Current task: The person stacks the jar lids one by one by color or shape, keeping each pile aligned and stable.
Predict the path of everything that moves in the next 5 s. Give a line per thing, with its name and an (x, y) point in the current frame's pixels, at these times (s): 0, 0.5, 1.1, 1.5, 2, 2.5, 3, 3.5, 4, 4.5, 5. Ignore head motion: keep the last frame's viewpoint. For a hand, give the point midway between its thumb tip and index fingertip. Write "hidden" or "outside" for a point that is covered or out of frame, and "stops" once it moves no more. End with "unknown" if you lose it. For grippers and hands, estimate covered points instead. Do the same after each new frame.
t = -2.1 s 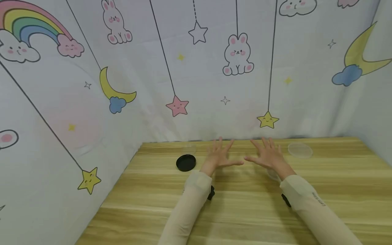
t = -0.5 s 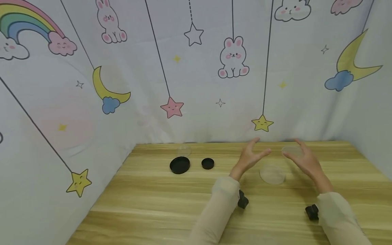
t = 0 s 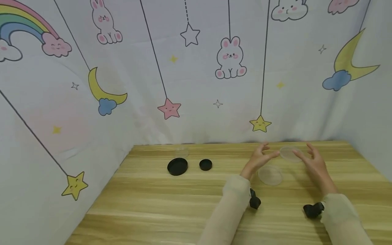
frosted translucent plastic lid: (291, 154) (291, 154) (289, 155) (289, 154) (285, 147) (274, 143) (264, 141) (262, 138) (259, 137) (261, 137) (266, 149)
left hand: (269, 147) (273, 151) (277, 154) (276, 153) (271, 147) (261, 143) (250, 142) (248, 141) (245, 139) (247, 138) (254, 150)
right hand: (296, 145) (297, 151) (291, 155) (292, 154) (287, 147) (278, 139) (266, 140) (265, 137) (263, 136) (266, 136) (271, 148)

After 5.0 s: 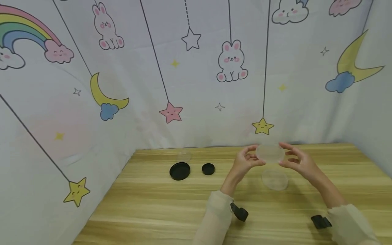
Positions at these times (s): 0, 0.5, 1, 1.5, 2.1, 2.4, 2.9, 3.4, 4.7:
frosted translucent plastic lid: (270, 152) (273, 169) (274, 174) (274, 177) stops
left hand: (257, 154) (261, 166) (264, 172) (264, 175) (263, 175) (263, 176) (264, 174) (258, 164) (148, 123)
right hand: (275, 151) (276, 165) (277, 171) (278, 173) (276, 175) (276, 175) (277, 174) (279, 169) (200, 126)

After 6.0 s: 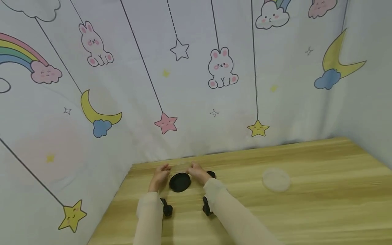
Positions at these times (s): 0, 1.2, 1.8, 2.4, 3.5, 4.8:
clear plastic lid: (179, 167) (179, 163) (181, 149) (188, 139) (245, 141) (275, 174)
left hand: (167, 165) (169, 161) (172, 148) (179, 140) (236, 143) (266, 173)
right hand: (184, 169) (183, 160) (184, 147) (191, 135) (249, 139) (277, 171)

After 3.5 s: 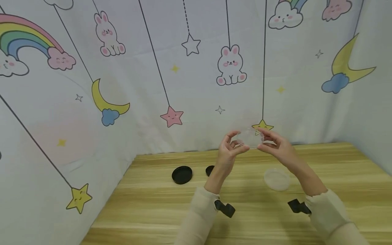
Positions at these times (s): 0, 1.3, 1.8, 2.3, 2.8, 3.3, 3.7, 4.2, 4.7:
clear plastic lid: (250, 138) (276, 173) (276, 175) stops
left hand: (240, 139) (268, 171) (268, 174) (268, 175) (264, 172) (265, 168) (241, 156) (188, 157) (170, 163)
right hand: (254, 136) (278, 170) (278, 175) (279, 175) (278, 171) (278, 159) (258, 144) (210, 152) (189, 169)

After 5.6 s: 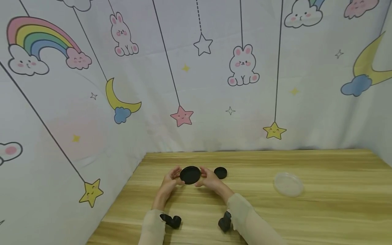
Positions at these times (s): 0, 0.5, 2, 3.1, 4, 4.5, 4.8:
large black lid: (190, 175) (191, 174) (218, 185) stops
left hand: (179, 173) (182, 174) (210, 184) (211, 185) (205, 168) (210, 171) (212, 171)
right hand: (194, 174) (194, 173) (222, 183) (223, 182) (224, 167) (222, 169) (221, 169)

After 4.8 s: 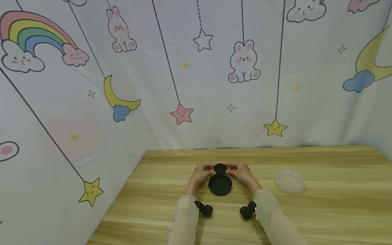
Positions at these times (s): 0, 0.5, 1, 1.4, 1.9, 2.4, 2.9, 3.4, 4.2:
small black lid: (220, 169) (220, 167) (221, 164) (221, 163) (224, 166) (222, 172) (221, 179) (221, 181) (221, 183)
left hand: (212, 169) (212, 166) (213, 163) (213, 162) (215, 165) (214, 170) (214, 175) (215, 178) (215, 183)
right hand: (222, 167) (223, 165) (223, 162) (224, 161) (226, 164) (223, 170) (223, 174) (222, 177) (221, 181)

